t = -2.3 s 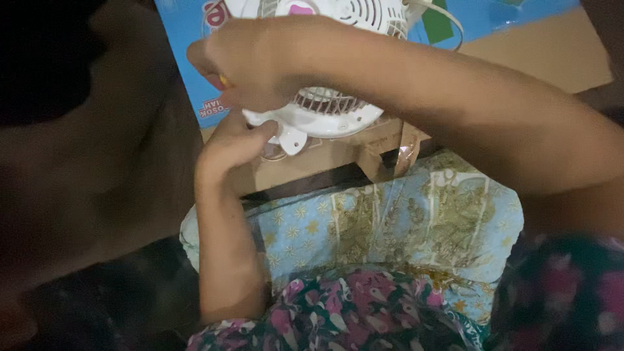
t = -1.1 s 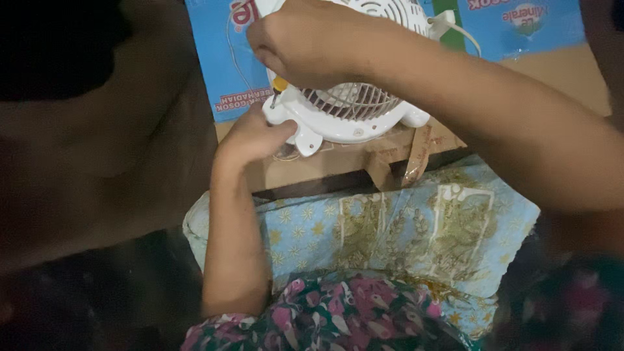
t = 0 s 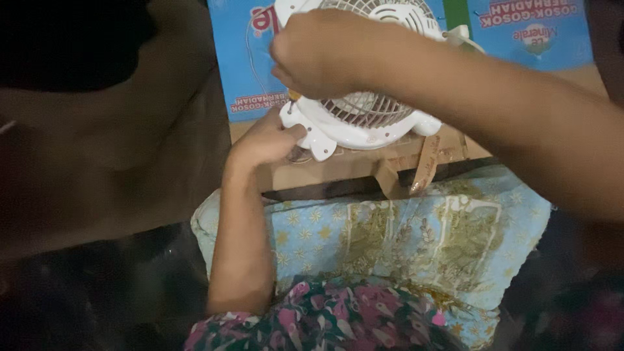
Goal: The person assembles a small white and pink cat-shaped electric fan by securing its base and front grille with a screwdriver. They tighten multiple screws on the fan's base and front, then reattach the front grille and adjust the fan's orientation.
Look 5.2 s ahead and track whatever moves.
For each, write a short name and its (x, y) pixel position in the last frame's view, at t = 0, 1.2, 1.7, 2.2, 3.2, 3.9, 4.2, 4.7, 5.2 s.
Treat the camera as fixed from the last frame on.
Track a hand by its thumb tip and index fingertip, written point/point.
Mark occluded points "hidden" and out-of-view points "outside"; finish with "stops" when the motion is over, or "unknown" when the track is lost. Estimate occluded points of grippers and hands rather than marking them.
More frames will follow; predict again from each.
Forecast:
white and pink cat-shaped fan: (363, 68) (363, 69) (360, 66) (362, 65) (361, 65) (357, 59) (355, 59) (359, 50) (356, 52)
yellow-handled screwdriver: (293, 96) (288, 99) (287, 96) (287, 98) (288, 100) outside outside outside (424, 45)
left hand: (302, 130)/(305, 120) (305, 127)/(304, 121) (304, 125)/(299, 114) (302, 125)/(297, 114) (303, 124)/(302, 119) (297, 116)/(297, 107) (289, 112)/(292, 102) (298, 115)/(286, 100) (303, 123)/(283, 104)
right hand: (278, 75)/(300, 67) (277, 83)/(289, 51) (291, 90)/(286, 71) (289, 94)/(274, 58) (273, 91)/(310, 74) (528, 8)/(527, 14) (491, 3)/(492, 4) outside (403, 68)/(394, 59)

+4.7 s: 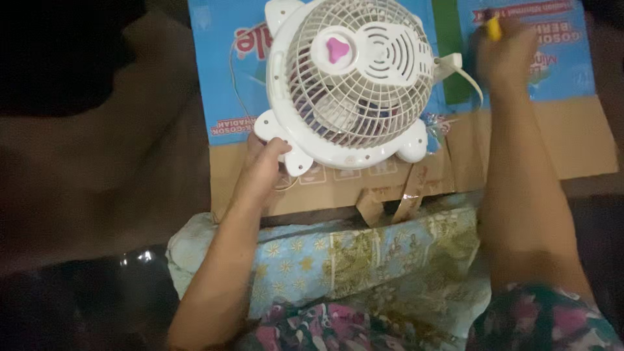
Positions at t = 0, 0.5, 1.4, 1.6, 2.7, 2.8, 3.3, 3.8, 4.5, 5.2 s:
yellow-handled screwdriver: (492, 24) (407, 90) (307, 189) (307, 191) (311, 195) (312, 194) (308, 187) (310, 186) (337, 153) (318, 166)
left hand: (284, 143)/(274, 125) (289, 150)/(272, 129) (291, 152)/(276, 131) (292, 152)/(276, 129) (294, 150)/(280, 123) (293, 151)/(277, 128) (294, 152)/(276, 131) (294, 150)/(279, 130) (295, 142)/(269, 123) (295, 136)/(282, 112)
right hand: (486, 36)/(485, 31) (386, 111)/(377, 101) (308, 183)/(307, 168) (308, 184)/(306, 170) (311, 187)/(307, 170) (313, 186)/(309, 170) (313, 186)/(309, 170) (315, 188)/(309, 172) (351, 166)/(343, 141) (333, 175)/(336, 163)

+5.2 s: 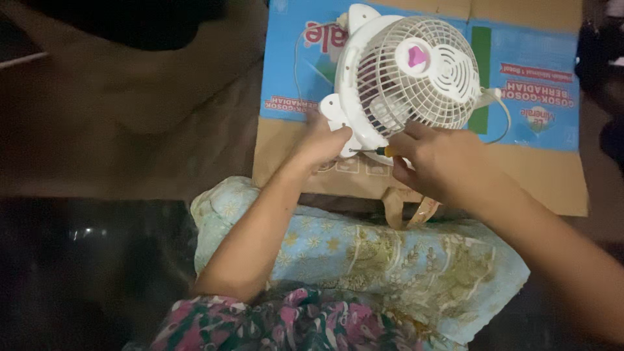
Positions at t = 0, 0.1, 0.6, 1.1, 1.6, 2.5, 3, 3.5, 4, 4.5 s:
yellow-handled screwdriver: (386, 151) (383, 149) (372, 151) (367, 151) (364, 151) (367, 148) (371, 143) (365, 142) (362, 147) (374, 143)
left hand: (348, 128)/(338, 105) (346, 130)/(328, 112) (357, 129)/(333, 107) (353, 129)/(321, 111) (356, 128)/(325, 108) (353, 128)/(325, 109) (357, 129)/(322, 107) (355, 128)/(327, 107) (357, 124)/(349, 105) (358, 128)/(332, 104)
right hand: (398, 162)/(403, 152) (398, 158)/(398, 146) (400, 157)/(384, 145) (380, 157)/(370, 134) (375, 160)/(367, 136) (386, 150)/(379, 136) (391, 140)/(389, 117) (375, 141)/(377, 116) (362, 145)/(394, 133) (380, 137)/(397, 120)

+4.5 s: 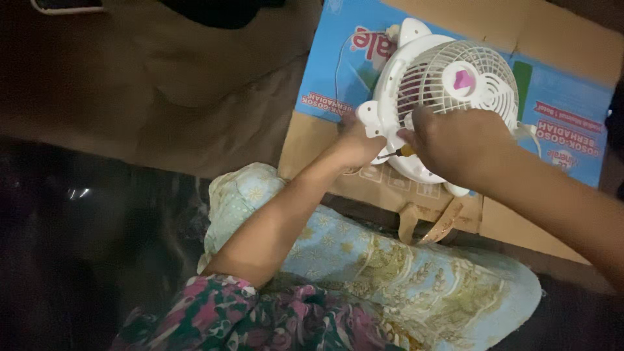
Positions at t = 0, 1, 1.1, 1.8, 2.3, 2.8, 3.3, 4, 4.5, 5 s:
left hand: (381, 139)/(358, 112) (378, 136)/(355, 108) (379, 135)/(360, 107) (378, 138)/(369, 112) (378, 136)/(357, 108) (377, 137)/(376, 112) (376, 138)/(362, 107) (378, 139)/(363, 105) (380, 136)/(358, 109) (377, 140)/(363, 111)
right hand: (410, 148)/(428, 134) (423, 155)/(425, 143) (407, 158)/(429, 157) (407, 161)/(421, 144) (416, 160)/(423, 138) (407, 151)/(430, 154) (403, 154)/(425, 158) (403, 157)/(419, 156) (426, 165)/(422, 150) (409, 143)/(424, 143)

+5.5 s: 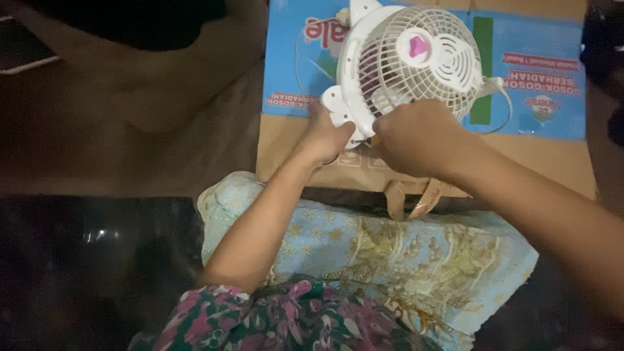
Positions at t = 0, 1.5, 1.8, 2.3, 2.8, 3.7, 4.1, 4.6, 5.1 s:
white and pink cat-shaped fan: (409, 80) (416, 86) (393, 84) (402, 82) (406, 82) (403, 88) (402, 95) stops
yellow-handled screwdriver: (371, 140) (542, 87) (612, 87) (518, 87) (502, 87) (531, 117) (411, 177) stops
left hand: (350, 123)/(328, 100) (327, 99)/(314, 85) (314, 98)/(278, 91) (376, 136)/(368, 124) (367, 130)/(356, 124) (376, 169)/(342, 137) (376, 165)/(346, 135) (378, 166)/(350, 139) (379, 166)/(345, 139)
right hand: (386, 144)/(393, 140) (491, 103)/(507, 95) (592, 84)/(568, 95) (510, 88)/(516, 83) (502, 94)/(502, 89) (494, 130)/(494, 135) (392, 178)/(391, 174) (393, 175)/(393, 170) (394, 172)/(397, 171)

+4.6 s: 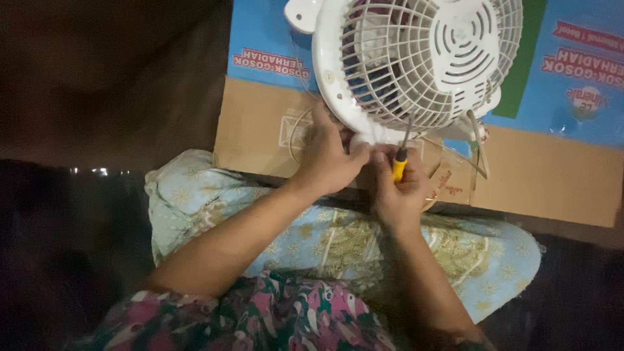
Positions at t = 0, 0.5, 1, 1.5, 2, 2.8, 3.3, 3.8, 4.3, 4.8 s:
white and pink cat-shaped fan: (415, 51) (415, 48) (414, 49) (416, 42) (412, 38) (411, 33) (412, 31) stops
yellow-handled screwdriver: (400, 163) (402, 160) (402, 160) (398, 160) (412, 172) (387, 148) (395, 149) stops
left hand: (364, 142)/(334, 100) (365, 144)/(328, 97) (365, 143)/(329, 95) (364, 139)/(324, 89) (364, 128)/(321, 78) (365, 131)/(320, 81) (367, 128)/(319, 78) stops
right hand: (380, 157)/(382, 151) (383, 152)/(387, 151) (380, 153)/(386, 151) (390, 160)/(386, 160) (416, 188)/(413, 162) (397, 159)/(401, 153) (435, 171)/(434, 146) (404, 146)/(433, 151) (401, 150)/(431, 150) (416, 163)/(432, 155)

